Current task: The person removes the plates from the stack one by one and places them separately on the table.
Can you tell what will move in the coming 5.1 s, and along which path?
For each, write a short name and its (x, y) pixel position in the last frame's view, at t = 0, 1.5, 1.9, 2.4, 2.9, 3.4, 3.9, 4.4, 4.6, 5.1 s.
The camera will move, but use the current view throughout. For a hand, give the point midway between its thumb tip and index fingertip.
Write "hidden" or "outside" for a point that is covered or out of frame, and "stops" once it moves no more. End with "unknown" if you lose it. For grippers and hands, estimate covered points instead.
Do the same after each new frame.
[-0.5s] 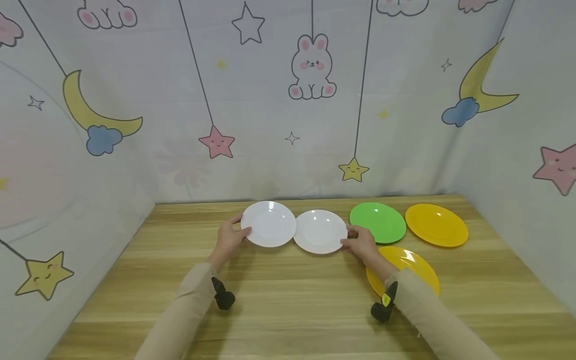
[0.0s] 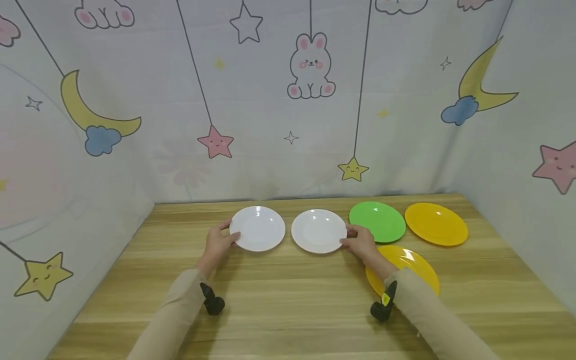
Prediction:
left hand: (232, 226) (230, 232) (239, 223) (268, 220) (283, 224) (289, 226) (295, 233) (297, 236) (296, 236) (291, 229)

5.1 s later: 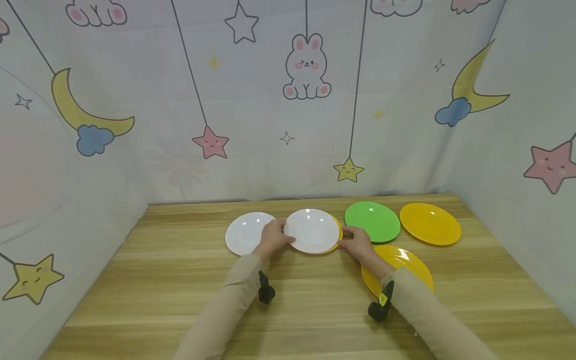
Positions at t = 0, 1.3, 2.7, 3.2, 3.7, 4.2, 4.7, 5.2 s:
small white plate: (311, 230) (302, 225) (251, 217) (232, 223) (203, 226) (196, 231) (195, 235) (194, 238)
left hand: (287, 229) (276, 220) (223, 218) (205, 225) (177, 231) (170, 237) (170, 244) (170, 250)

